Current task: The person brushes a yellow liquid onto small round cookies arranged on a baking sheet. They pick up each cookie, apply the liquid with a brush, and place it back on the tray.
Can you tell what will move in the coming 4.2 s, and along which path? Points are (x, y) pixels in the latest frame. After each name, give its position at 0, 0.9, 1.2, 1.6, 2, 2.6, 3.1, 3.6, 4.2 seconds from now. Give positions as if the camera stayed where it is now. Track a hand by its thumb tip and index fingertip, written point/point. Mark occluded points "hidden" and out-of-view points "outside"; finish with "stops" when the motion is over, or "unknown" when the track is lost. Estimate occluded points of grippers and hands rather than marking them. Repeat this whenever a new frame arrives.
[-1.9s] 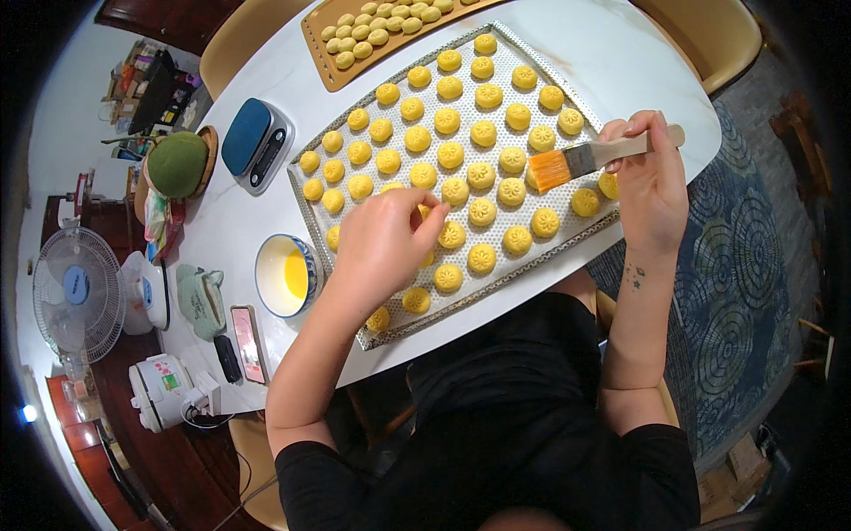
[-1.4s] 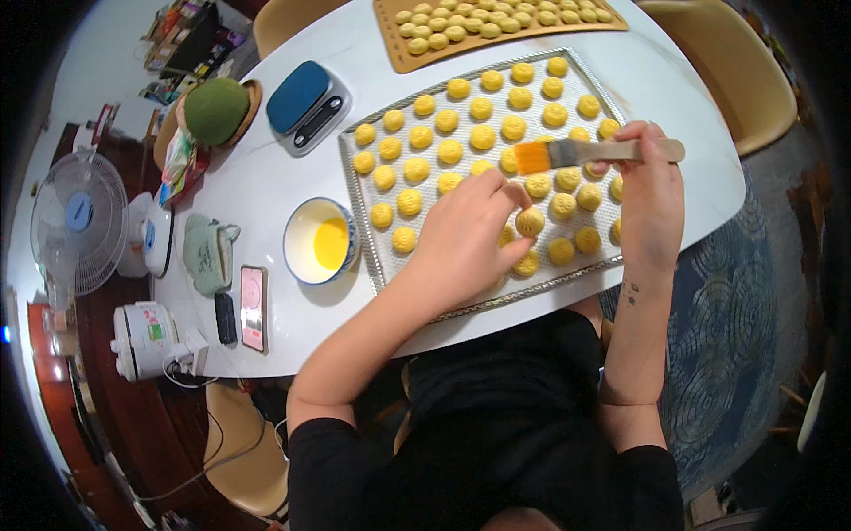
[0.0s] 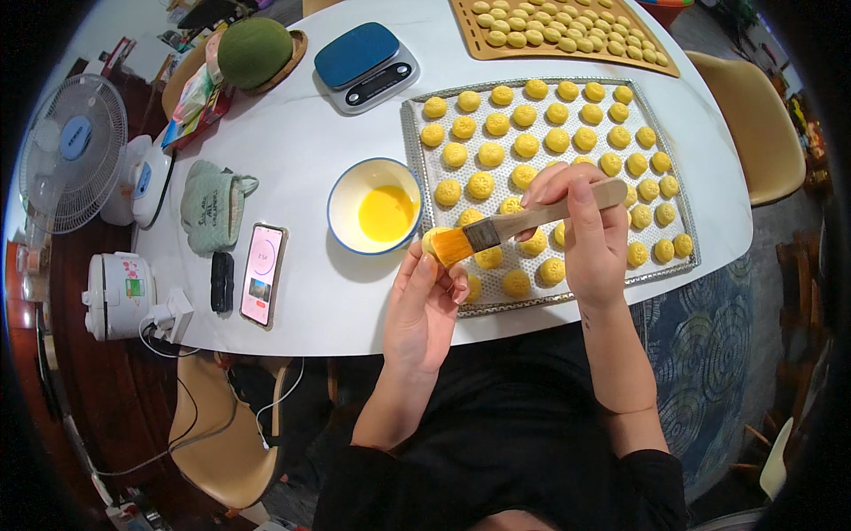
wooden pastry brush with orange bristles: (527, 220) (608, 213) (614, 195) (604, 179) (614, 181) (622, 195) (630, 206) (638, 208) (647, 210)
round yellow patterned cookie: (440, 244) (528, 238) (535, 247) (558, 256) (547, 230) (554, 213) (562, 214) (570, 236) (584, 237)
left hand: (421, 259)/(438, 241) (504, 255)/(498, 219) (514, 266)/(508, 224) (530, 271)/(516, 207) (501, 246)/(523, 222) (502, 223)/(549, 221) (510, 219)/(562, 230) (519, 235)/(570, 237) (543, 226)/(586, 237)
right hand: (583, 181)/(546, 201) (655, 179)/(622, 196) (654, 151)/(619, 169) (628, 121)/(606, 154) (657, 143)/(628, 160) (678, 175)/(649, 181) (685, 189)/(656, 192) (687, 181)/(657, 188) (692, 177)/(663, 189)

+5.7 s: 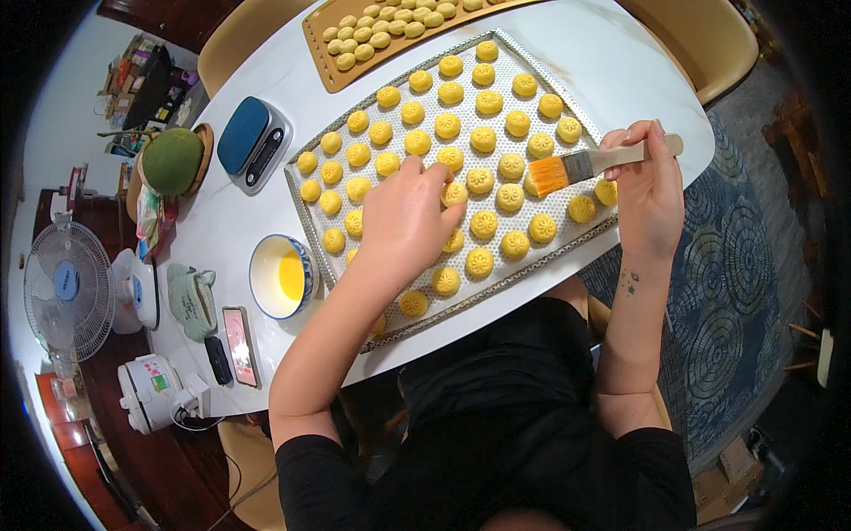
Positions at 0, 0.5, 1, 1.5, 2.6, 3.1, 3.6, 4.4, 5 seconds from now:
wooden pastry brush with orange bristles: (602, 161) (297, 211) (293, 233) (327, 201) (405, 212) (414, 163) (417, 197) (432, 191) (610, 144)
round yellow patterned cookie: (455, 195) (230, 283) (250, 313) (267, 295) (373, 257) (387, 275) (362, 273) (363, 258) (455, 209)
left hand: (458, 206)/(444, 184) (231, 294)/(221, 263) (240, 329)/(245, 302) (253, 315)/(265, 286) (374, 276)/(363, 240) (386, 300)/(350, 231) (348, 289)/(345, 227) (333, 265)/(377, 258) (453, 208)/(444, 201)
right hand: (660, 129)/(628, 141) (290, 198)/(302, 207) (281, 220)/(293, 219) (333, 153)/(331, 169) (440, 133)/(420, 170) (413, 87)/(412, 131) (447, 115)/(425, 159) (493, 116)/(457, 149) (670, 121)/(638, 126)

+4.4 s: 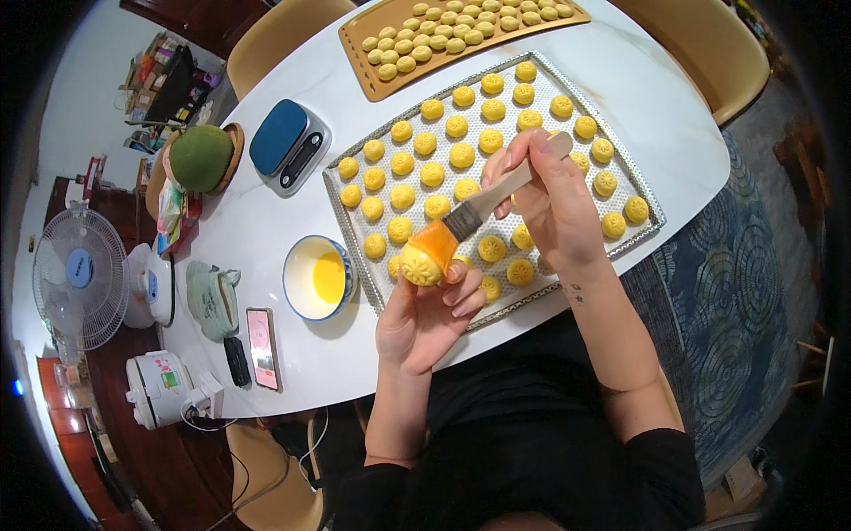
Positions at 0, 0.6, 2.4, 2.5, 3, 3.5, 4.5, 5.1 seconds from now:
wooden pastry brush with orange bristles: (491, 200) (643, 165) (534, 176) (532, 176) (540, 159) (324, 238) (370, 213) (433, 194)
round yellow patterned cookie: (422, 262) (498, 221) (498, 210) stops
round yellow patterned cookie: (520, 196) (520, 196) (286, 337) (292, 333) (293, 340) (285, 329) (318, 307) (405, 292)
left hand: (388, 267)/(435, 262) (497, 219)/(487, 213) (283, 351)/(273, 322) (284, 346)/(281, 319) (278, 351)/(284, 321) (275, 346)/(282, 316) (312, 320)/(310, 295) (401, 311)/(379, 255)
right hand: (549, 136)/(515, 163) (695, 145)/(667, 150) (531, 135)/(536, 158) (529, 134)/(539, 158) (544, 116)/(546, 133) (310, 225)/(320, 222) (379, 155)/(376, 176) (435, 127)/(431, 160)

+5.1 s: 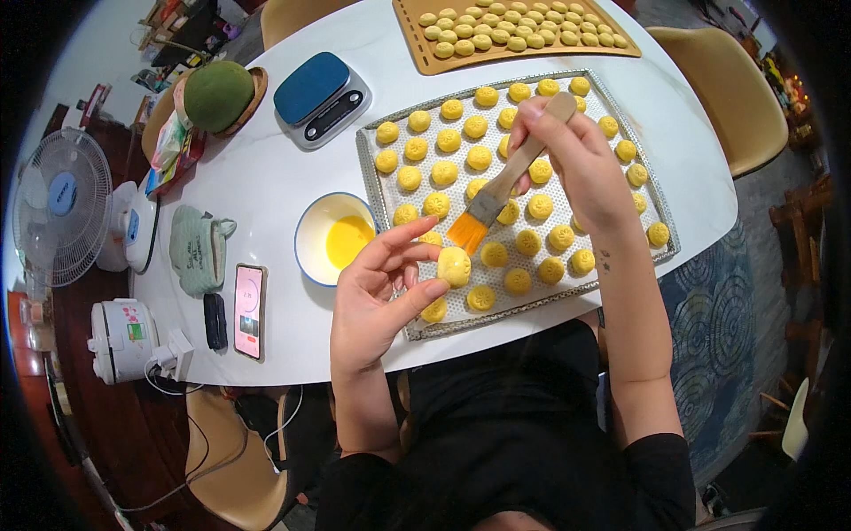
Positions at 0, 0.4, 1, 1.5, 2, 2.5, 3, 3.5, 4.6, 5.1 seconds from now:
wooden pastry brush with orange bristles: (513, 171) (542, 168) (569, 216) (602, 205) (605, 202) (622, 187) (682, 191) (690, 200) (685, 206) (673, 207)
round yellow patterned cookie: (453, 267) (463, 247) (453, 201) (495, 208) (522, 228) (545, 241) (566, 186) (568, 198) stops
round yellow patterned cookie: (586, 219) (586, 219) (586, 219) (586, 219) (586, 219) (586, 219) (586, 219) (586, 219) (586, 219) (565, 201)
left hand: (446, 286)/(428, 223) (457, 256)/(442, 201) (425, 217)/(447, 203) (460, 221)/(503, 206) (486, 230)/(530, 209) (504, 230)/(557, 229) (565, 182)/(545, 178) (572, 184)/(556, 178) (583, 226)/(581, 199) (562, 229)/(562, 190)
right hand: (536, 108)/(518, 137) (573, 109)/(552, 136) (618, 214)/(590, 207) (667, 187)/(634, 192) (665, 170)/(632, 181) (669, 157)/(642, 170) (726, 183)/(704, 184) (732, 196)/(711, 195) (721, 201)/(700, 201) (701, 194)/(681, 199)

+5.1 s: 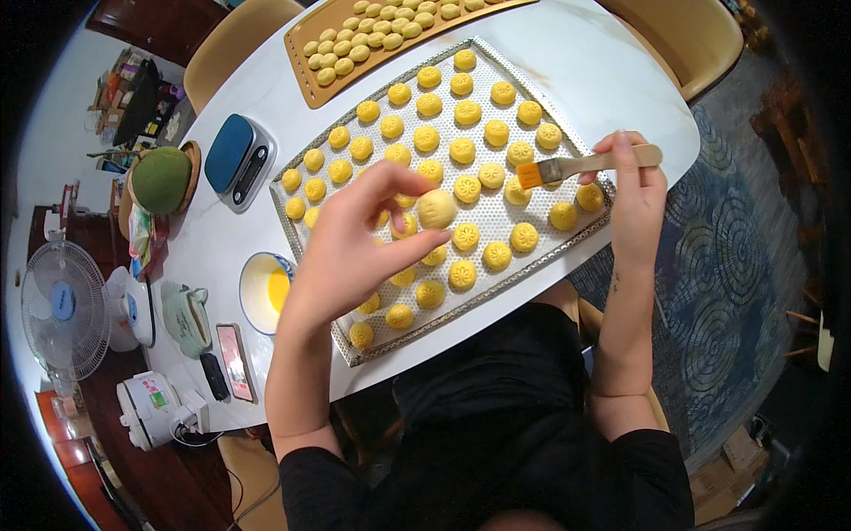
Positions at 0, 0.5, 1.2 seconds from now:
round yellow patterned cookie: (435, 208) (281, 325) (256, 342)
left hand: (436, 240)/(428, 198) (274, 349)/(279, 294) (241, 365)/(251, 320)

